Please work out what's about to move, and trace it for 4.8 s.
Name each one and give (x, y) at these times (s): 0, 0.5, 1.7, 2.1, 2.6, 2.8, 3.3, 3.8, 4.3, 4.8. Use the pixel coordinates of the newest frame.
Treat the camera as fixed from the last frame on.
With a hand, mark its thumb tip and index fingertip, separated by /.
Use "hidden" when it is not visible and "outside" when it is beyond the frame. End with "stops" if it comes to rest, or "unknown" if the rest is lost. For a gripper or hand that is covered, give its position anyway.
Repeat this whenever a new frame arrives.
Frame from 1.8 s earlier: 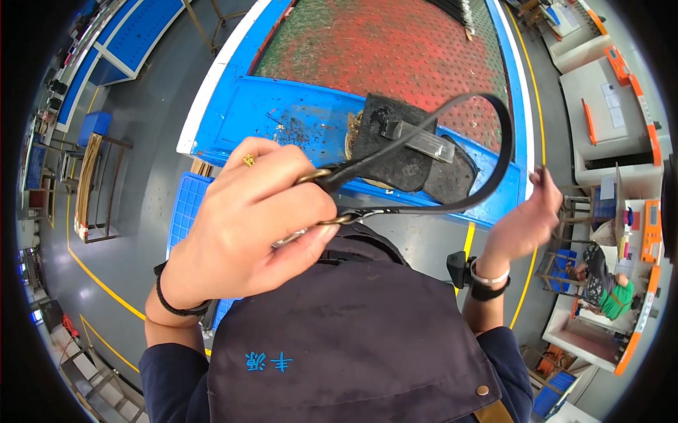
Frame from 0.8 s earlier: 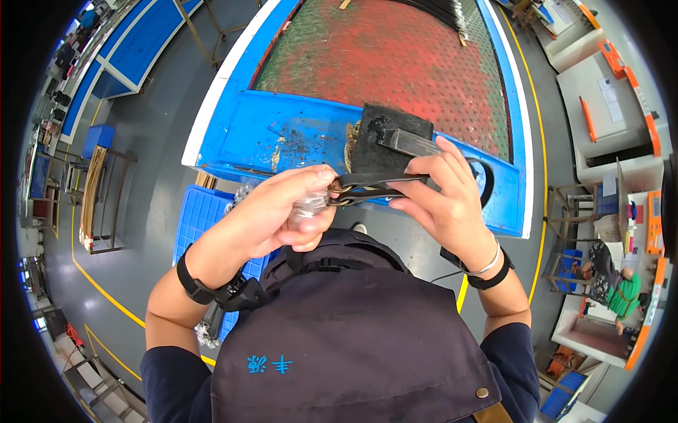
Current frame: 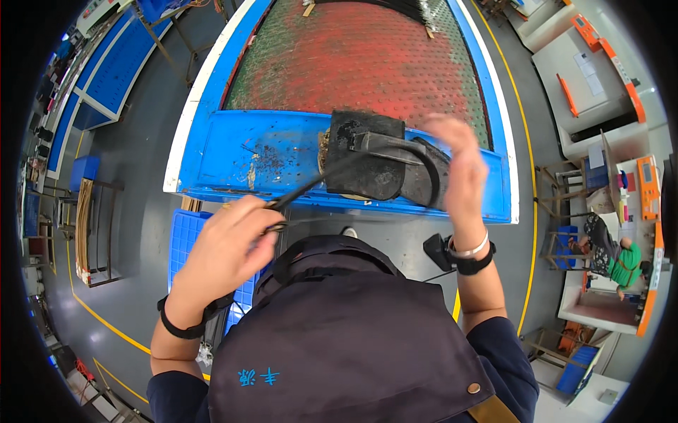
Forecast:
black leather strap with metal clasps: (344, 164) (316, 178) (341, 279) (343, 279) (357, 284) (355, 279) (300, 133) (320, 170) (362, 198) (350, 196)
clear rectangular edge-paint applicator: (390, 147) (393, 149) (413, 219) (423, 227) (409, 227) (417, 217) (401, 140) (383, 148) stops
left hand: (270, 240)/(276, 221) (223, 247)/(236, 230) (256, 277)/(272, 269) (251, 273)/(267, 264) (265, 281)/(268, 263) (265, 278)/(265, 258) (215, 245)/(210, 231) (224, 226)/(216, 219) (287, 236)/(287, 230) (274, 271)/(274, 264)
right hand: (432, 157)/(425, 132) (410, 167)/(422, 144) (501, 240)/(499, 144) (502, 257)/(517, 158) (513, 227)/(496, 128) (514, 215)/(497, 128) (430, 144)/(441, 130) (423, 182)/(433, 169) (466, 239)/(434, 187) (363, 333)/(340, 250)

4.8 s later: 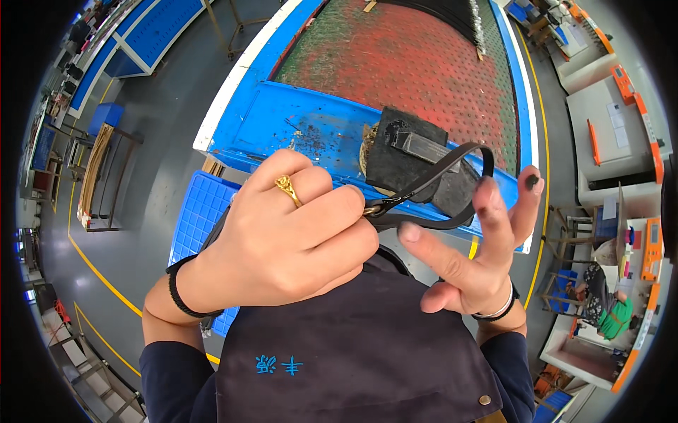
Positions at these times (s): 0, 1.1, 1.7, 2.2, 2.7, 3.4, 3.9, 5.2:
black leather strap with metal clasps: (426, 180) (427, 210) (407, 172) (421, 227) (416, 224) (429, 228) (412, 238) (402, 149)
left hand: (328, 241)/(339, 232) (344, 252)/(350, 244) (287, 211)/(298, 201) (297, 242)/(315, 234) (290, 243)/(307, 236) (304, 247)/(320, 243) (307, 252)/(323, 250) (271, 177)/(269, 165)
right hand: (409, 316)/(402, 230) (518, 266)/(455, 180) (448, 199)/(457, 189) (441, 299)/(424, 231) (568, 208)/(526, 196) (500, 191)/(470, 181) (466, 302)/(411, 238) (447, 168)/(464, 151)

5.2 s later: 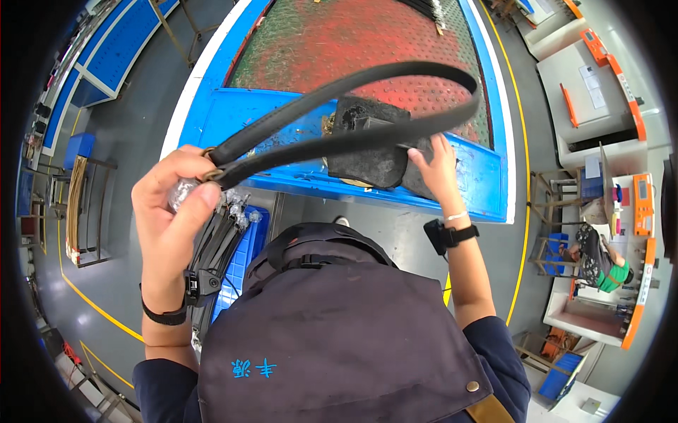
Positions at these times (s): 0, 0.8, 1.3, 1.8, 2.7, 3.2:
black leather strap with metal clasps: (344, 141) (313, 112) (333, 155) (331, 142) (308, 112) (296, 100)
clear rectangular edge-paint applicator: (387, 125) (480, 170) (428, 200) (438, 202) (530, 135) (395, 134)
left hand: (213, 193)/(211, 181) (253, 208)/(257, 188) (271, 237)/(285, 225) (274, 229)/(284, 212) (246, 199)/(243, 186) (222, 182)/(219, 184)
right hand: (413, 149)/(430, 129) (550, 187)/(525, 134) (512, 225)/(503, 134) (516, 231)/(520, 147) (558, 171)/(544, 136) (417, 143)/(432, 130)

